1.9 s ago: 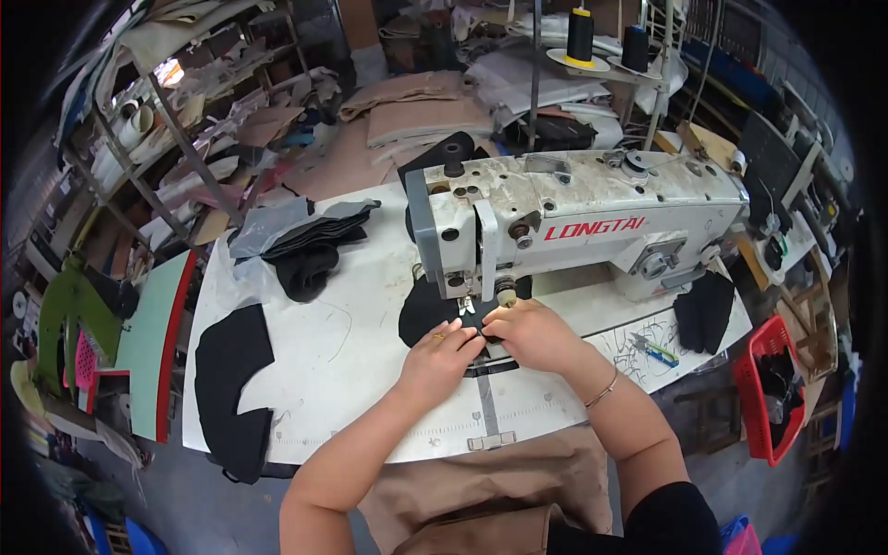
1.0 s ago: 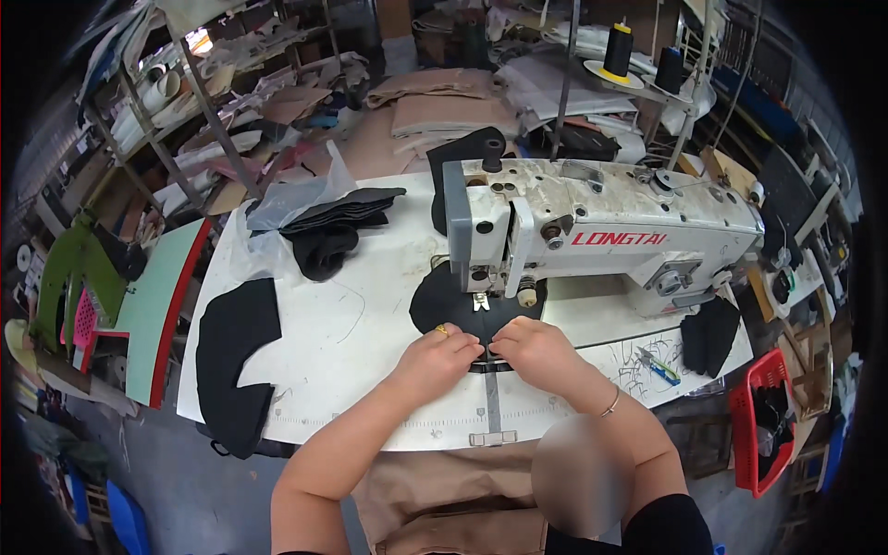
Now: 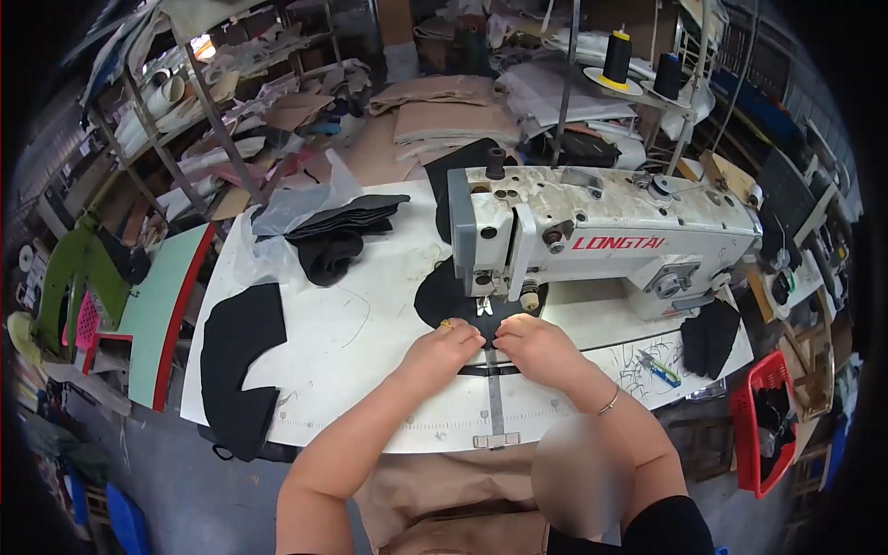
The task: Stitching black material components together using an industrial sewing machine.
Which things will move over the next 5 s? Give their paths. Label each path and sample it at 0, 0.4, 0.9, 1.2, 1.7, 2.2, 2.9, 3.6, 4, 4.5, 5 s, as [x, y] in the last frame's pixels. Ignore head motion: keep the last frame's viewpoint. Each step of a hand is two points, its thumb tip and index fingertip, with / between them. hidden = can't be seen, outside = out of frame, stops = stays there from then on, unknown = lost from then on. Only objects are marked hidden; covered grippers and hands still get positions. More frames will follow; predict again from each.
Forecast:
rounded black stitched fabric assembly: [450, 290] [442, 284] [439, 270] [435, 264] [446, 259] [480, 262] [433, 280] [437, 267] stops
small curved black fabric piece: [709, 339] [709, 339] [709, 339] [709, 339] [709, 339] [709, 339] [707, 330] [763, 329] [545, 433] [539, 453] [547, 451]
left hand: [466, 353]/[479, 343] [459, 339]/[474, 330] [458, 322]/[465, 314] [458, 315]/[465, 310] [464, 313]/[474, 307] [471, 244]/[454, 221] [413, 242]/[409, 232] [514, 427]/[525, 414] [531, 452]/[532, 446] [321, 361]/[322, 342] [276, 309]/[285, 304]
right hand: [511, 353]/[499, 346] [510, 345]/[499, 337] [513, 337]/[497, 321] [572, 342]/[567, 324] [653, 328]/[676, 307] [585, 383]/[583, 377] [697, 342]/[711, 335] [777, 338]/[774, 337] [534, 513]/[540, 500] [576, 421]/[579, 413] [593, 419]/[597, 412]

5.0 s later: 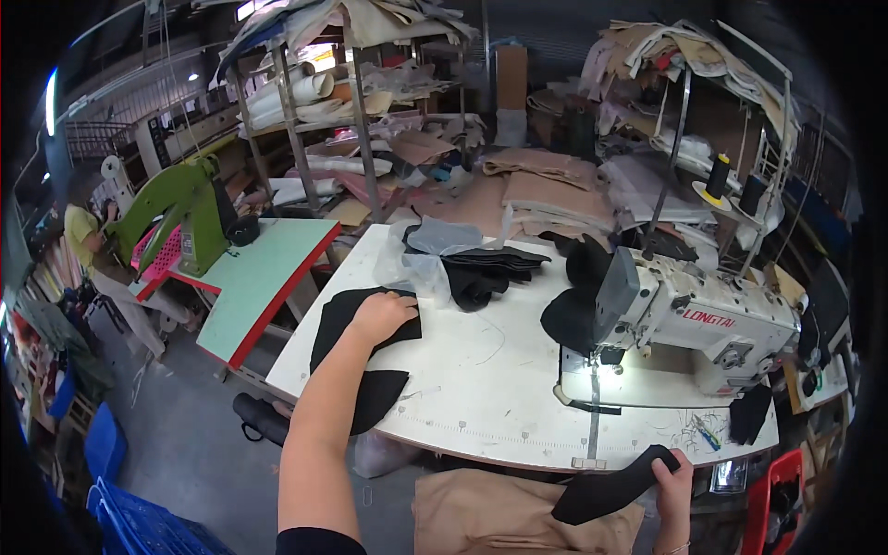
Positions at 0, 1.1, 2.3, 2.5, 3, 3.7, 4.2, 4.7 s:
small curved black fabric piece: [610, 488] [626, 482] [620, 436] [620, 441] [615, 435] [613, 431] stops
large notched black fabric panel: [341, 340] [408, 499] [555, 432] [552, 436] [544, 436] [544, 426] stops
left hand: [401, 319]/[409, 317] [461, 409]/[464, 396] [588, 394]/[583, 392] [584, 394]/[578, 390] [562, 398]/[558, 379] [569, 377]/[564, 371] stops
right hand: [655, 462]/[658, 458] [622, 434]/[620, 425] [597, 393]/[598, 386] [599, 394]/[600, 384] [593, 380]/[599, 377] stops

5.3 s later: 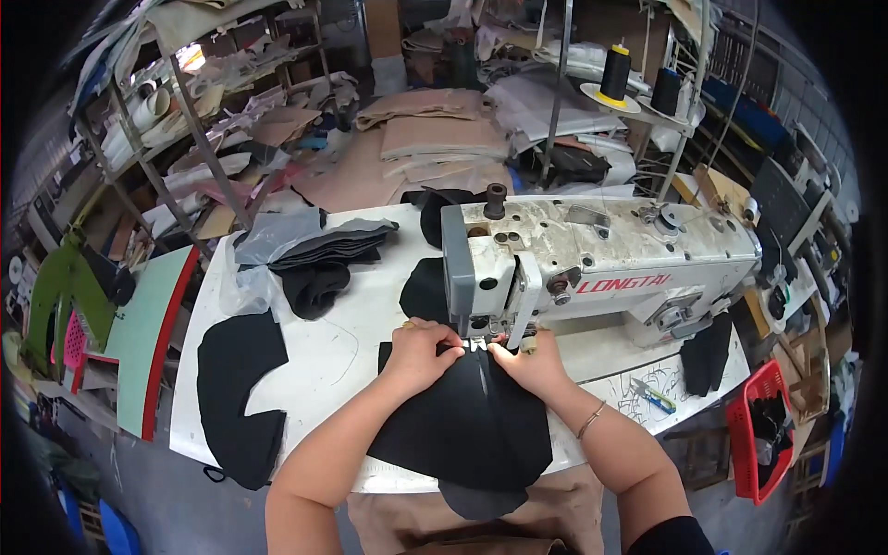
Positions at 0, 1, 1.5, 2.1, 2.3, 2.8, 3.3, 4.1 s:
small curved black fabric piece: [520, 420] [516, 412] [516, 412] [516, 412] [516, 412] [512, 396] stops
large notched black fabric panel: [438, 427] [438, 424] [441, 417] [441, 417] [443, 417] [432, 397] [430, 361] [429, 399]
left hand: [457, 353]/[453, 345] [456, 349]/[451, 341] [463, 344]/[449, 336] [460, 348]/[456, 340] [461, 350]/[456, 341] [455, 479]/[502, 456] [419, 398]/[421, 380] [492, 465]/[511, 441]
right hand: [493, 346]/[503, 345] [537, 362]/[546, 340] [666, 341]/[679, 328] [656, 349]/[664, 341] [657, 351]/[665, 339] [516, 489]/[511, 448] [525, 446]/[514, 436] [535, 430]/[526, 424]

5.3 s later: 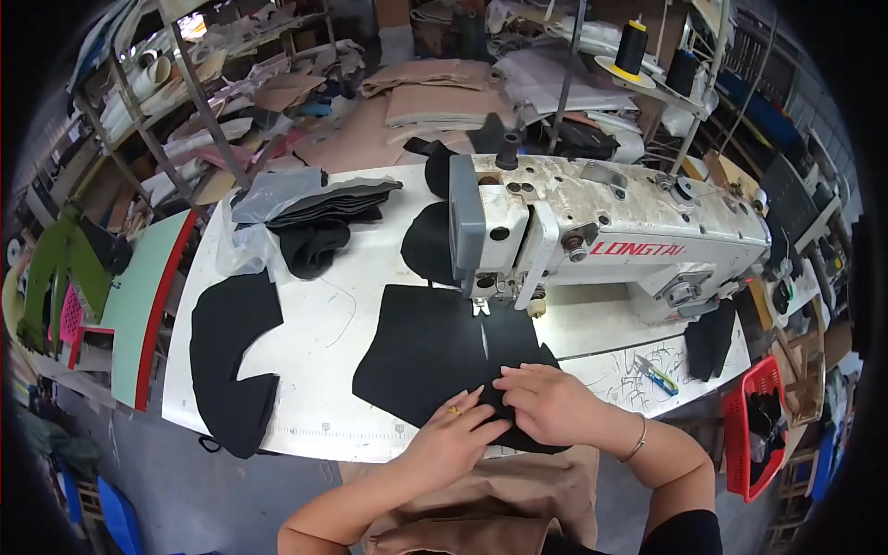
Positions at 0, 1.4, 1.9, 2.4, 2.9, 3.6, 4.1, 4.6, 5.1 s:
small curved black fabric piece: [515, 345] [518, 326] [523, 380] [515, 379] [517, 387] [516, 384] [515, 376] [514, 362] [512, 364]
large notched black fabric panel: [427, 354] [419, 317] [421, 314] [418, 315] [420, 315] [421, 315] [421, 307] [420, 286] [420, 281]
left hand: [485, 442]/[503, 423] [490, 417]/[510, 402] [467, 416]/[481, 398] [469, 428]/[491, 397] [476, 435]/[501, 411] [469, 433]/[493, 409] [468, 423]/[492, 399] [471, 403]/[490, 380] [468, 400]/[486, 377]
right hand: [518, 409]/[511, 399] [511, 366]/[500, 356] [517, 341]/[516, 330] [523, 367]/[508, 352] [518, 363]/[507, 352] [513, 374]/[504, 371] [511, 362]/[502, 363] [514, 342]/[504, 338] [508, 345]/[500, 345]

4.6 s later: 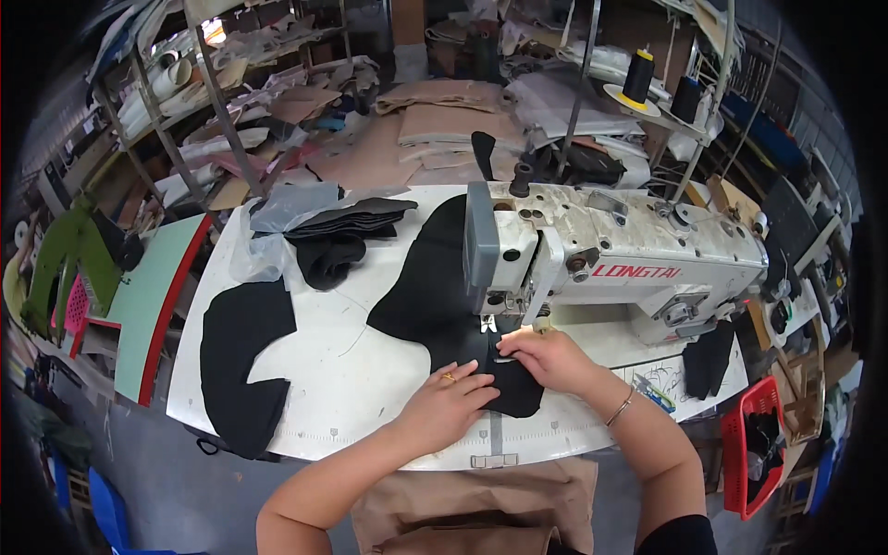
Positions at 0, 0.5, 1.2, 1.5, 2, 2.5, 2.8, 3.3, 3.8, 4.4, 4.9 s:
small curved black fabric piece: [518, 377] [515, 379] [513, 373] [512, 372] [509, 358] [509, 357] [508, 355] [508, 354] [509, 352] [510, 354] [502, 352]
large notched black fabric panel: [430, 301] [430, 296] [429, 290] [427, 289] [429, 273] [429, 268] [428, 267] [430, 263] [430, 264] [431, 265] [440, 262]
left hand: [475, 415]/[494, 393] [472, 412]/[490, 390] [468, 401]/[485, 385] [467, 398]/[482, 381] [463, 372]/[477, 360] [461, 367]/[476, 353] [462, 364]/[476, 350] [458, 363]/[478, 346] [458, 365]/[478, 346] [456, 365]/[478, 346] [429, 298]/[405, 275]
right hand: [518, 358]/[509, 353] [512, 361]/[504, 361] [518, 350]/[507, 344] [518, 356]/[506, 352] [519, 344]/[499, 339] [518, 342]/[498, 335] [520, 340]/[499, 332] [524, 342]/[502, 332] [526, 342]/[505, 330] [543, 356]/[517, 343] [534, 349]/[521, 340]

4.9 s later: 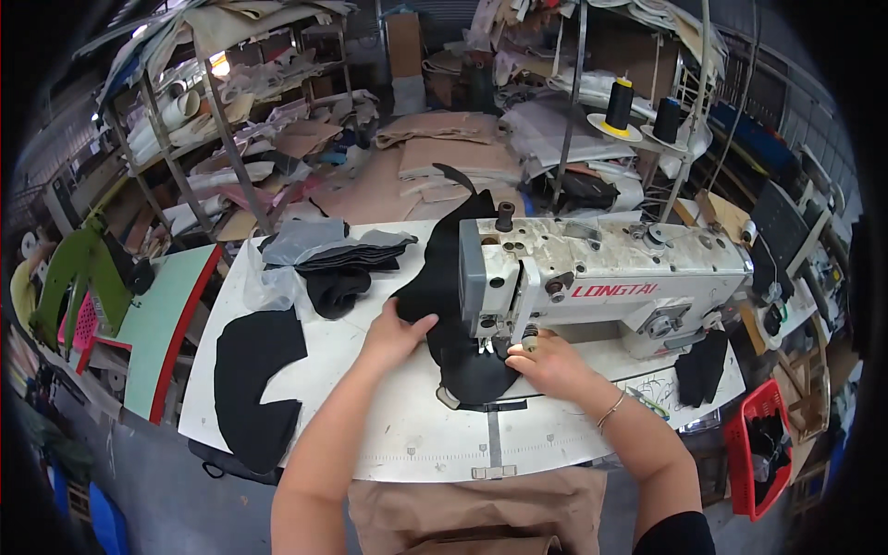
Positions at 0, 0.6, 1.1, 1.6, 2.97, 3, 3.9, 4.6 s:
small curved black fabric piece: [497, 375] [474, 377] [496, 360] [502, 358] [502, 356] [502, 356] [499, 353] [495, 351]
large notched black fabric panel: [436, 293] [460, 356] [448, 336] [443, 341] [445, 339] [445, 339] [441, 335] [439, 321]
left hand: [426, 327]/[403, 306] [505, 288]/[510, 269] [455, 383]/[472, 357] [457, 391]/[473, 381] [459, 392]/[474, 383] [459, 393]/[474, 384] [459, 389]/[471, 381] [456, 377]/[471, 371]
right hand: [527, 371]/[513, 363] [488, 393]/[473, 383] [497, 359]/[496, 350] [514, 383]/[506, 377] [509, 391]/[502, 388] [509, 391]/[501, 388] [507, 390]/[495, 384] [508, 385]/[504, 380]

